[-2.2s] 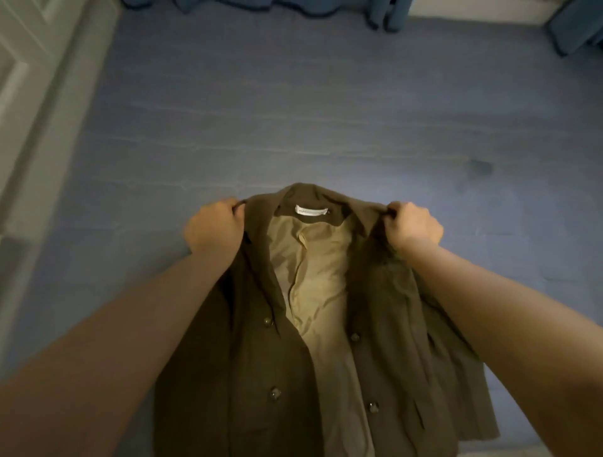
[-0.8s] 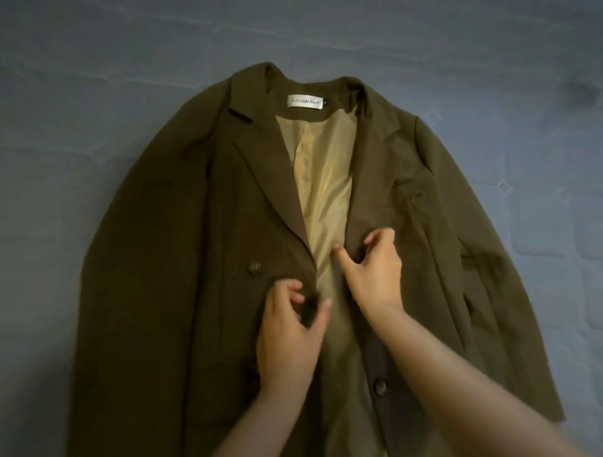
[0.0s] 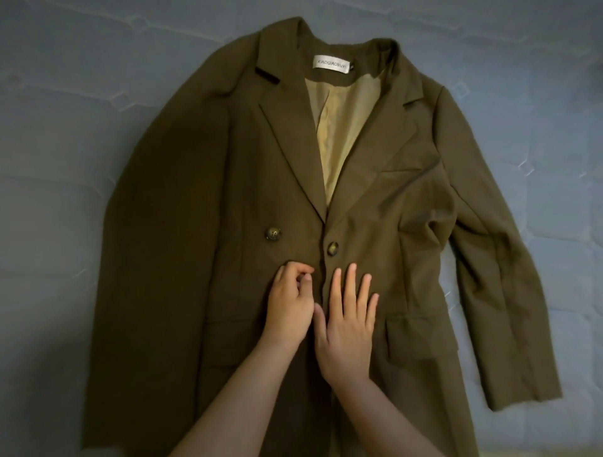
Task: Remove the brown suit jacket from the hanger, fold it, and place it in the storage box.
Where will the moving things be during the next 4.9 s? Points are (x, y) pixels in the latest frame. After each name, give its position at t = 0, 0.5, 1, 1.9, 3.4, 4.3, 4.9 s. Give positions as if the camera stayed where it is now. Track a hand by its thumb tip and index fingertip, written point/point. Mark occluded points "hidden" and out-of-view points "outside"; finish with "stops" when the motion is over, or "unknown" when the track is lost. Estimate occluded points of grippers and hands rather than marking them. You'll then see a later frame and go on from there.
brown suit jacket: (316, 254) (313, 256) (295, 261) (244, 247) (280, 234) (317, 230) (310, 231)
left hand: (306, 272)/(313, 268) (233, 295)/(219, 271) (82, 318)/(86, 334) outside (132, 128)/(209, 137) (216, 148)/(230, 168) (190, 130)/(205, 130)
right hand: (322, 301)/(343, 271) (300, 299)/(310, 262) (140, 244)/(184, 214) (22, 130)/(28, 115) (301, 48)/(302, 80) (264, 168)/(267, 156) (334, 189)/(327, 201)

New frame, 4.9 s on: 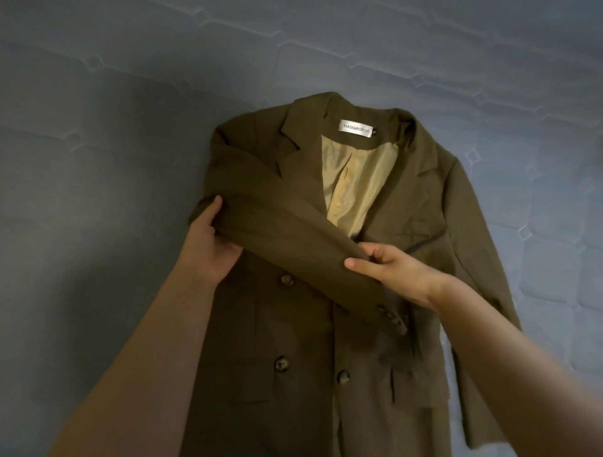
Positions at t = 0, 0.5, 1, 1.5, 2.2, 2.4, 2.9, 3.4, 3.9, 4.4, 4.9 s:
brown suit jacket: (325, 292) (325, 287) (322, 283) (321, 275) (328, 288) (335, 301) (333, 297) (388, 322) (482, 354) (481, 347) (501, 349)
left hand: (228, 199)/(239, 193) (204, 200)/(221, 196) (193, 194)/(217, 186) (273, 224)/(269, 208) (303, 234)/(290, 191) (315, 244)/(306, 199) (424, 286)/(437, 270) (498, 266)/(488, 256) (564, 284)/(549, 285) outside/(601, 299) (587, 341)/(598, 314)
right hand: (350, 264)/(342, 266) (340, 267)/(342, 267) (381, 260)/(385, 272) (309, 252)/(318, 210) (310, 247)/(316, 213) (348, 270)/(365, 238) (439, 322)/(432, 314) (500, 306)/(489, 320) (563, 332)/(550, 333) (584, 360)/(570, 359) (595, 350)/(571, 341)

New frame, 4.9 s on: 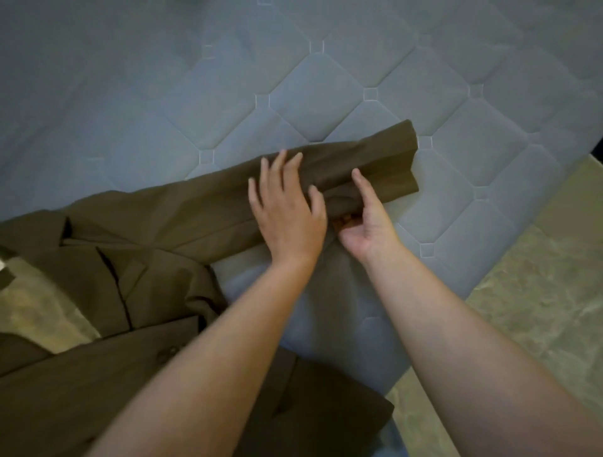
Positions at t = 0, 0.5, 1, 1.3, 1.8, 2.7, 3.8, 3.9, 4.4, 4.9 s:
brown suit jacket: (122, 386) (92, 413) outside outside outside (93, 439) (88, 438) (88, 438) (94, 432) outside
left hand: (315, 189)/(298, 157) (285, 177)/(287, 166) outside/(17, 318) outside outside (103, 409)/(57, 398) outside outside outside outside
right hand: (345, 176)/(340, 181) (325, 183)/(322, 181) (120, 339)/(49, 310) outside (116, 306)/(104, 288) (114, 344)/(90, 311) (43, 289)/(2, 273) (35, 265)/outside (22, 262)/(30, 238) (169, 354)/(135, 359)

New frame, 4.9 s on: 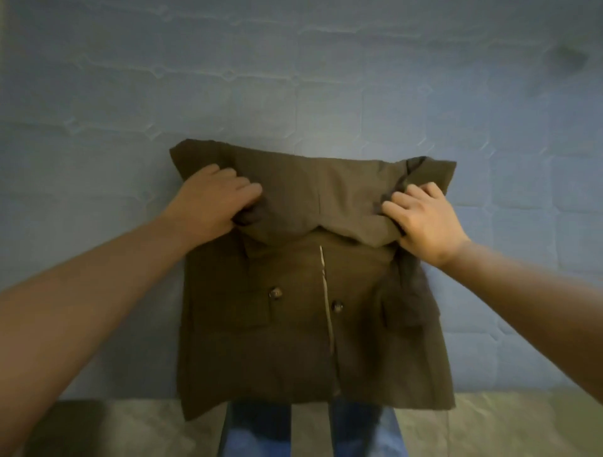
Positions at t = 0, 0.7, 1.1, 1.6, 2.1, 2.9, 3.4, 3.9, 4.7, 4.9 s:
brown suit jacket: (313, 264) (316, 307) (317, 310) (314, 316) (311, 249) (316, 235) (319, 240) (319, 243) stops
left hand: (223, 215)/(243, 206) (234, 414)/(253, 388) (262, 407)/(262, 382) (219, 263)/(227, 226) (211, 171)/(214, 150) (255, 196)/(229, 171) (242, 240)/(225, 211) (277, 284)/(257, 254) (226, 221)/(200, 191) (342, 270)/(348, 238)
right hand: (406, 228)/(393, 211) (401, 387)/(391, 372) (381, 401)/(382, 395) (394, 271)/(383, 234) (404, 189)/(408, 166) (397, 193)/(423, 162) (387, 248)/(407, 222) (374, 283)/(381, 255) (396, 198)/(407, 171) (409, 181)/(416, 152)

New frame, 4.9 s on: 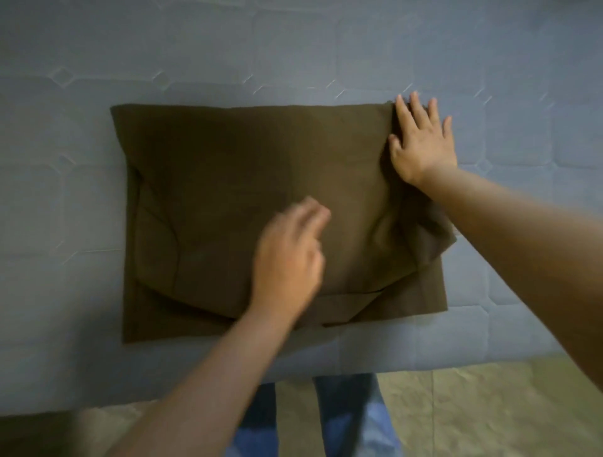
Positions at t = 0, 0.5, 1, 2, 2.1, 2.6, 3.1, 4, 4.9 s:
brown suit jacket: (285, 215) (272, 216) (278, 220) (213, 246) (194, 252) (178, 235) (173, 230) (199, 216) (276, 242)
left hand: (315, 244)/(321, 205) (411, 317)/(416, 292) (404, 312)/(409, 311) (198, 367)/(187, 325) (159, 353)/(132, 321) (100, 313)/(76, 312) (113, 293)/(67, 312) (177, 234)/(132, 215) (226, 191)/(221, 156)
right hand: (393, 135)/(402, 98) (384, 137)/(397, 103) (401, 145)/(411, 128) (339, 86)/(337, 106) (314, 74)/(300, 94) (183, 90)/(204, 95) (173, 99)/(189, 67) (181, 101)/(217, 77) (365, 285)/(382, 278)

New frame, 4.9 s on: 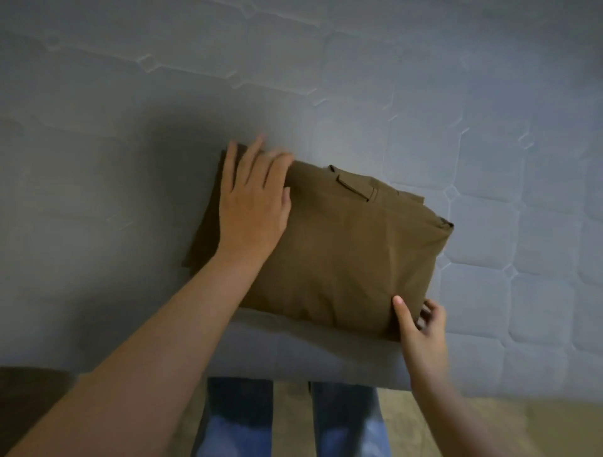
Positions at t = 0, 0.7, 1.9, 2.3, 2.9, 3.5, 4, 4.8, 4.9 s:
brown suit jacket: (318, 245) (316, 248) (328, 219) (326, 206) (325, 205) (356, 226) outside hidden hidden
left hand: (284, 189)/(287, 157) (254, 282)/(251, 237) (228, 204)/(235, 204) (224, 160)/(220, 167) (229, 179)/(195, 203) (260, 191)/(255, 201) (484, 59)/(423, 110) unknown
right hand: (394, 299)/(409, 296) (364, 289)/(386, 245) (425, 255)/(432, 248) (426, 171)/(429, 184) (414, 173)/(428, 198) (456, 215)/(435, 224) outside unknown

